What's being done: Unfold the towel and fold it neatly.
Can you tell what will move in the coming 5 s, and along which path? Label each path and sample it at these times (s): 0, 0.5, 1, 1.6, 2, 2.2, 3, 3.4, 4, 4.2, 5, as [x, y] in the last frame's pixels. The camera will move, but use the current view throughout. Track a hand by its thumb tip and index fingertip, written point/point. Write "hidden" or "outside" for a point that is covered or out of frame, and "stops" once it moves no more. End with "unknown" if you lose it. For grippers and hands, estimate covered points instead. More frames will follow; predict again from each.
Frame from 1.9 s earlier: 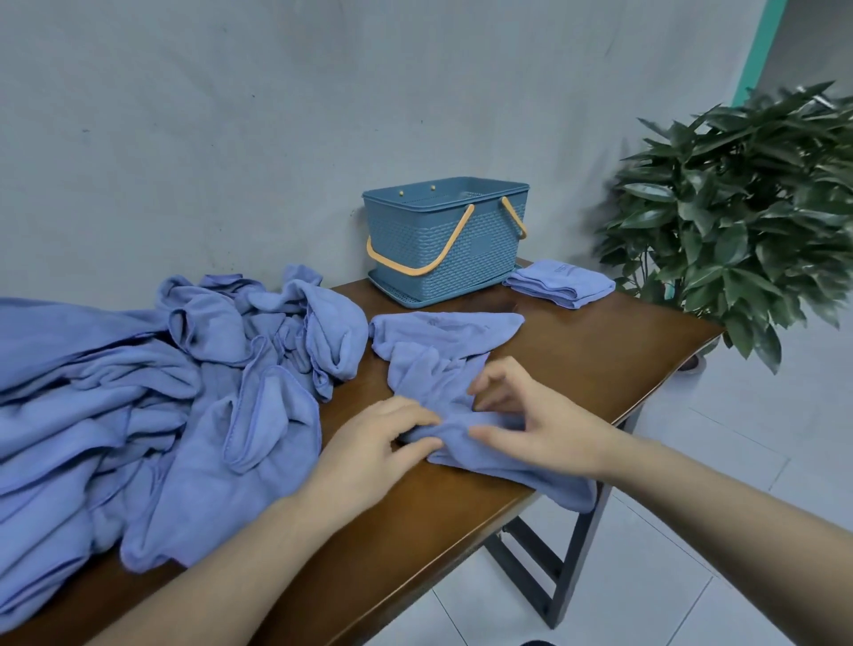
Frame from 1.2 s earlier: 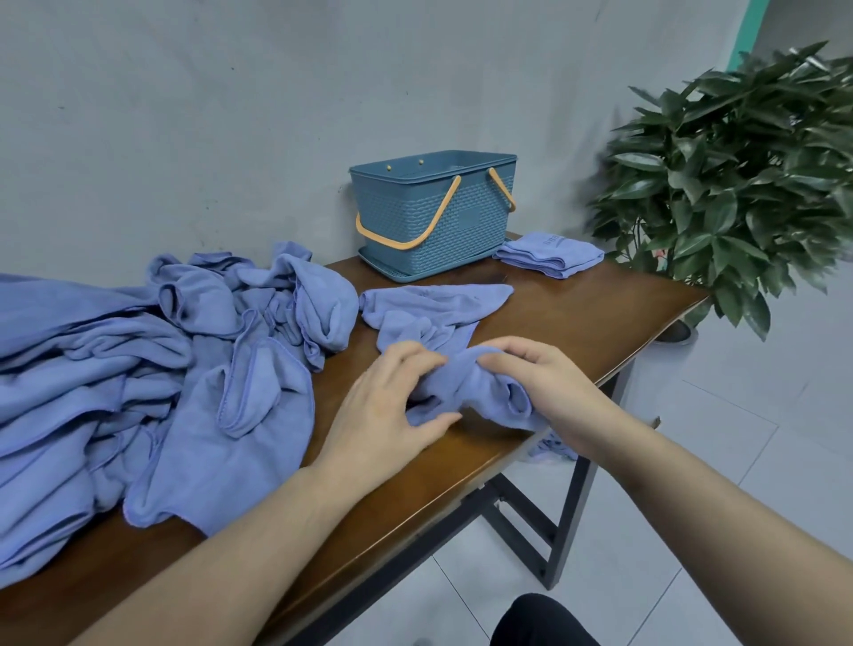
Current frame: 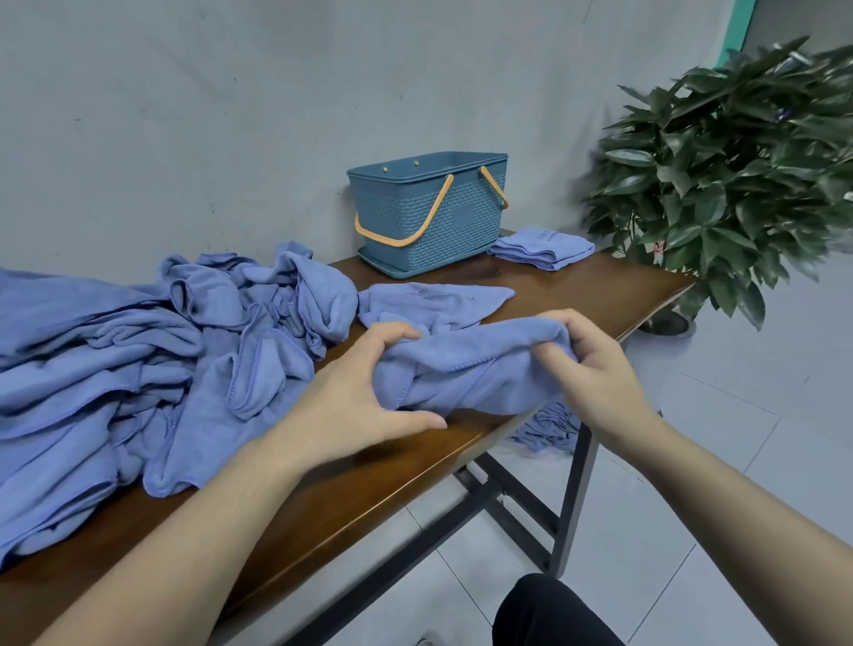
blue towel: [460, 360] [435, 384] [417, 372] [403, 357] [396, 358] [417, 361] [434, 384] [447, 402] [445, 359] [439, 343] [440, 371]
left hand: [442, 412]/[422, 343] [377, 404]/[396, 398] [371, 337]/[379, 357] [309, 280]/[333, 288] [302, 297]/[323, 306] [349, 337]/[338, 317] [395, 366]/[405, 372] [385, 368]/[388, 359] [365, 280]/[362, 261] [362, 241]/[355, 239] [388, 287]/[386, 268]
right hand: [533, 346]/[523, 337] [516, 376]/[525, 341] [454, 386]/[478, 367] [481, 414]/[481, 415] [490, 403]/[497, 382] [541, 370]/[537, 335] [516, 393]/[527, 402] [554, 387]/[559, 378] [535, 240]/[538, 253] [520, 238]/[525, 243] [496, 280]/[509, 268]

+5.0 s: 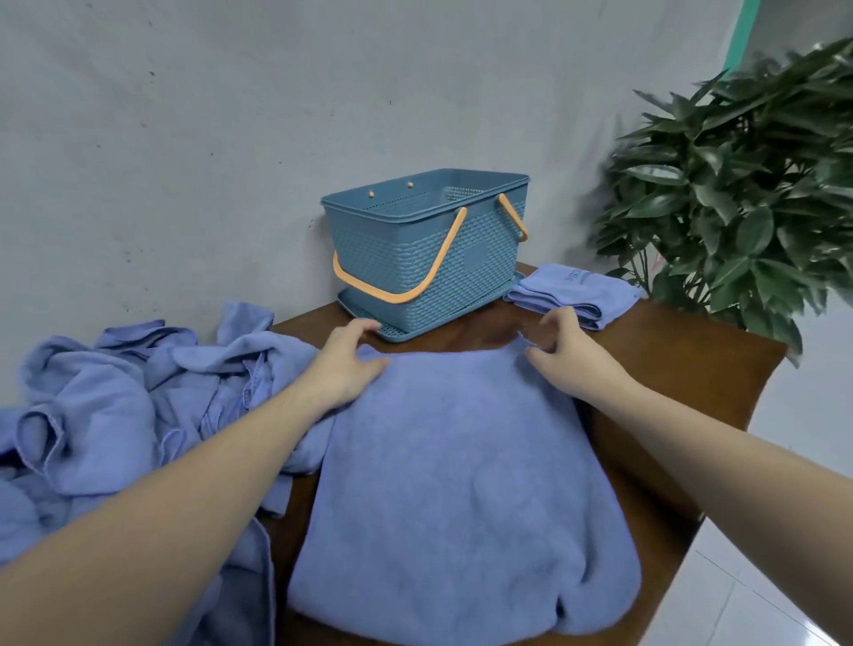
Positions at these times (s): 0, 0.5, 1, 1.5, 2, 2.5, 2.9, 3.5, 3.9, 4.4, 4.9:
blue towel: [460, 486] [477, 502] [469, 511] [457, 533] [449, 505] [469, 520] [494, 552] [522, 588] [525, 588] [533, 627] outside
left hand: [382, 361]/[378, 332] outside/[467, 606] [429, 568]/[422, 587] outside/[492, 584] [492, 576]/[491, 582] [483, 574]/[492, 561] outside/[490, 611] [358, 639]/outside [294, 591]/[329, 645] outside outside
right hand: [529, 351]/[545, 332] [654, 596]/[650, 551] [570, 597]/[570, 601] [530, 595]/[544, 511] [589, 566]/[578, 501] [673, 551]/[676, 528] [696, 626]/[690, 613] [721, 625]/[703, 614] [774, 614]/[780, 640] outside outside

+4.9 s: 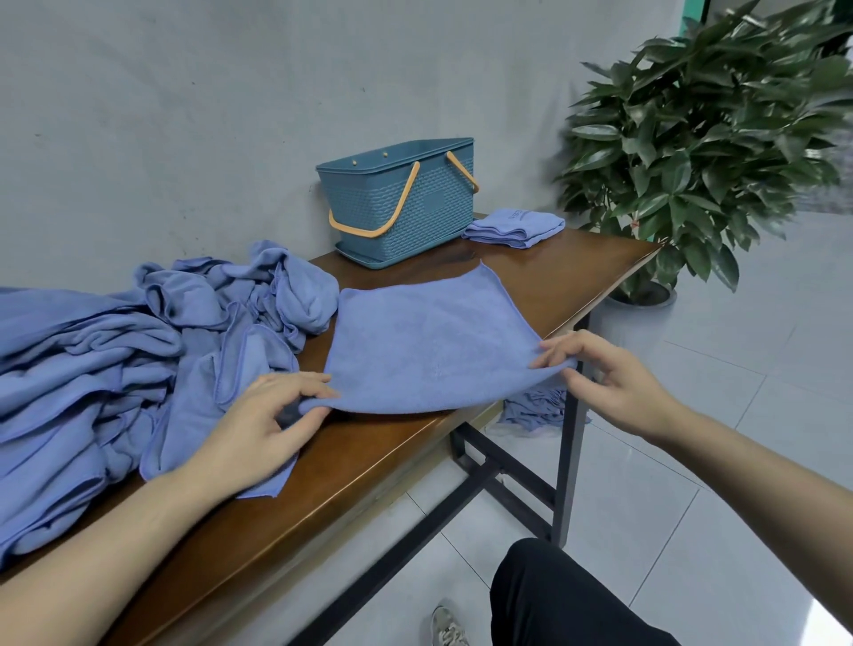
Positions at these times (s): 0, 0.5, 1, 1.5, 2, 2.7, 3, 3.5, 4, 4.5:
blue towel: [426, 346] [427, 354] [435, 363] [429, 342] [425, 339] [431, 334] [434, 334] [433, 331] [429, 336] [370, 362]
left hand: [325, 408]/[336, 399] [317, 372]/[355, 379] [339, 373]/[351, 326] [341, 325]/[356, 296] [377, 330]/[381, 335] [418, 376]/[427, 364] [414, 378]/[426, 362] [416, 380]/[427, 357] [382, 324]/[395, 337] [314, 280]/[328, 283]
right hand: [565, 371]/[550, 365] [560, 355]/[530, 347] [547, 322]/[526, 315] [509, 277]/[490, 276] [527, 310]/[523, 310] [535, 343]/[530, 324] [549, 364]/[539, 334] [551, 335]/[527, 330] [517, 318]/[495, 302] [353, 328]/[340, 330]

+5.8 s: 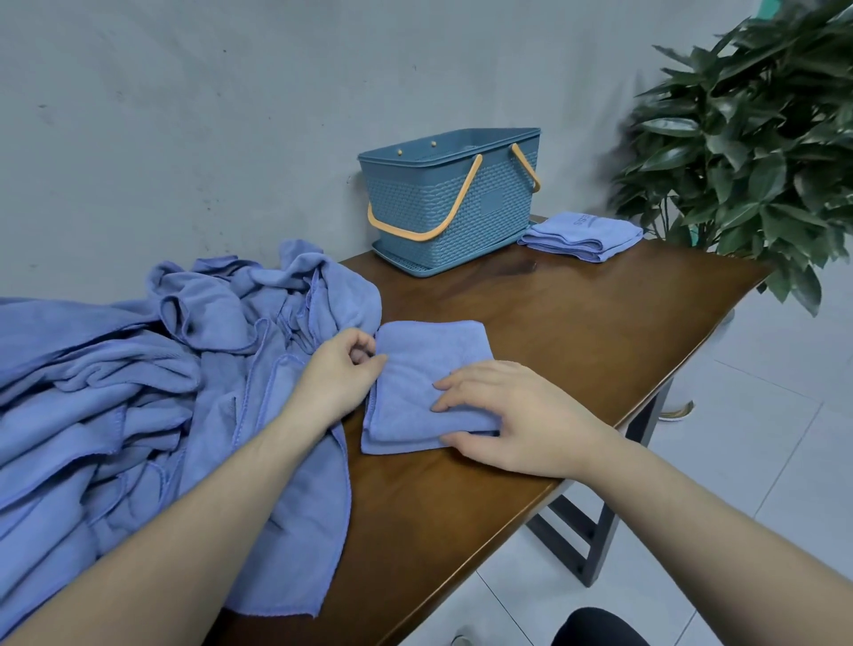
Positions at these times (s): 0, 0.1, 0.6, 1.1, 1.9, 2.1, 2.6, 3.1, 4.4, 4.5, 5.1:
blue towel: [426, 384] [426, 385] [453, 387] [535, 322] [564, 237] [579, 216] [588, 220] [590, 210] [585, 220] stops
blue towel: [339, 300] [339, 300] [339, 300] [339, 300] [339, 300] hidden hidden hidden [346, 313] [358, 313] [416, 342]
left hand: [381, 356]/[375, 353] [373, 362]/[366, 350] [418, 373]/[420, 346] [524, 359]/[523, 324] [533, 223]/[547, 202] [543, 204]/[560, 196] [564, 205]/[562, 205] [564, 226]/[553, 234] [328, 325]/[332, 293] [338, 323]/[339, 289] [400, 374]/[381, 290]
right hand: [445, 432]/[437, 409] [444, 421]/[440, 406] [489, 375]/[471, 335] [571, 298]/[536, 286] [600, 242]/[630, 204] [630, 218]/[625, 197] [611, 228]/[607, 227] [584, 232]/[584, 225] [354, 318]/[341, 283] [367, 317]/[341, 288] [483, 344]/[452, 339]

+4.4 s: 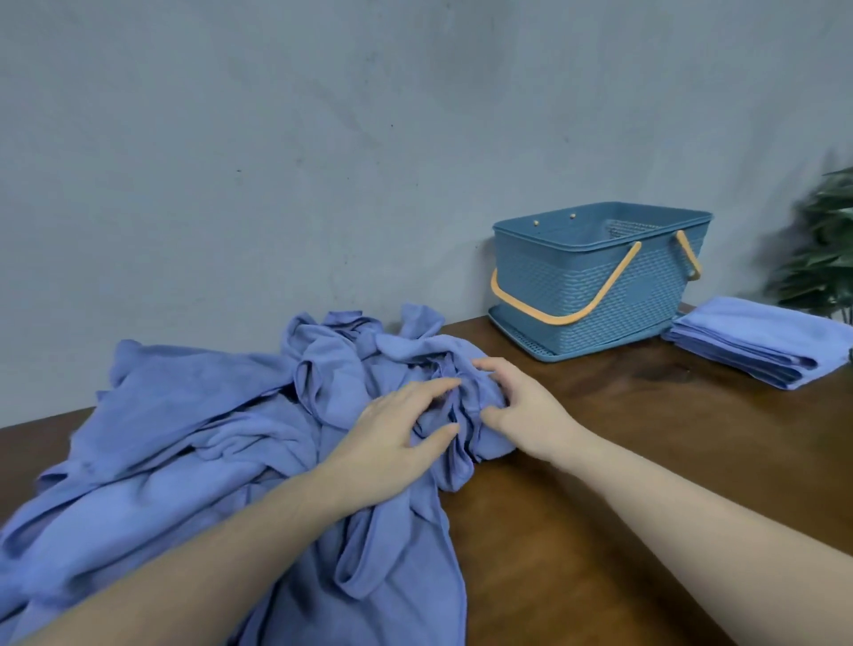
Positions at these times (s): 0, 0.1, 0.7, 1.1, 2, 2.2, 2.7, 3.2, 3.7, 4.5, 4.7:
blue towel: [460, 393] [474, 397] [542, 454] [549, 483] [582, 512] [597, 525] [612, 493] [675, 574] [677, 547] [648, 469] [646, 467]
left hand: [455, 427]/[460, 384] [467, 428]/[469, 383] [539, 520]/[528, 407] [524, 467]/[543, 423] [477, 466]/[491, 441] [528, 509]/[524, 457] [498, 460]/[490, 406] [588, 469]/[573, 458] [603, 454]/[596, 421] [638, 432]/[624, 447] [716, 529]/[690, 510]
right hand: [477, 413]/[467, 369] [495, 419]/[470, 380] [654, 508]/[614, 495] [569, 523]/[556, 463] [689, 531]/[626, 487] [608, 570]/[569, 455] [649, 511]/[639, 499] [640, 497]/[620, 453] [678, 469]/[667, 439] [708, 497]/[708, 483] [733, 516]/[715, 474]

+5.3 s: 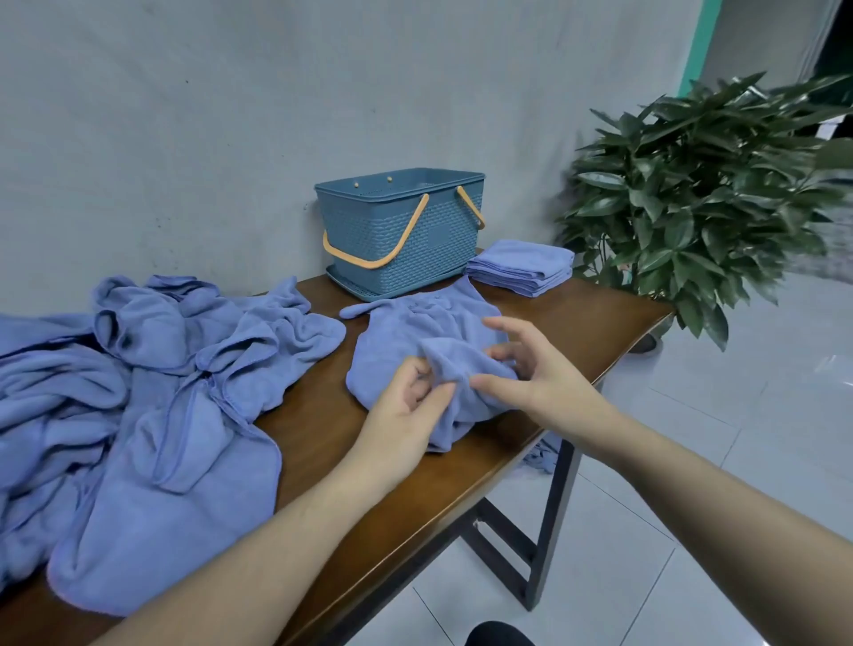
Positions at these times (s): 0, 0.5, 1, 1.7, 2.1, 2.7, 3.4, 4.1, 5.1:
blue towel: [433, 360] [444, 379] [442, 380] [451, 396] [461, 394] [481, 404] [483, 393] [454, 366] [482, 371]
left hand: [451, 383]/[454, 380] [444, 380]/[448, 378] [509, 482]/[515, 474] [506, 490]/[507, 458] [559, 544]/[575, 473] [507, 479]/[512, 487] [491, 385]/[488, 389] [550, 413]/[506, 386] [453, 324]/[454, 330]
right hand: [472, 382]/[478, 323] [538, 387]/[538, 336] [529, 484]/[527, 438] [560, 497]/[554, 459] [619, 532]/[647, 535] [647, 528]/[597, 477] [540, 438]/[564, 381] [538, 347]/[534, 357] [564, 328]/[583, 282]

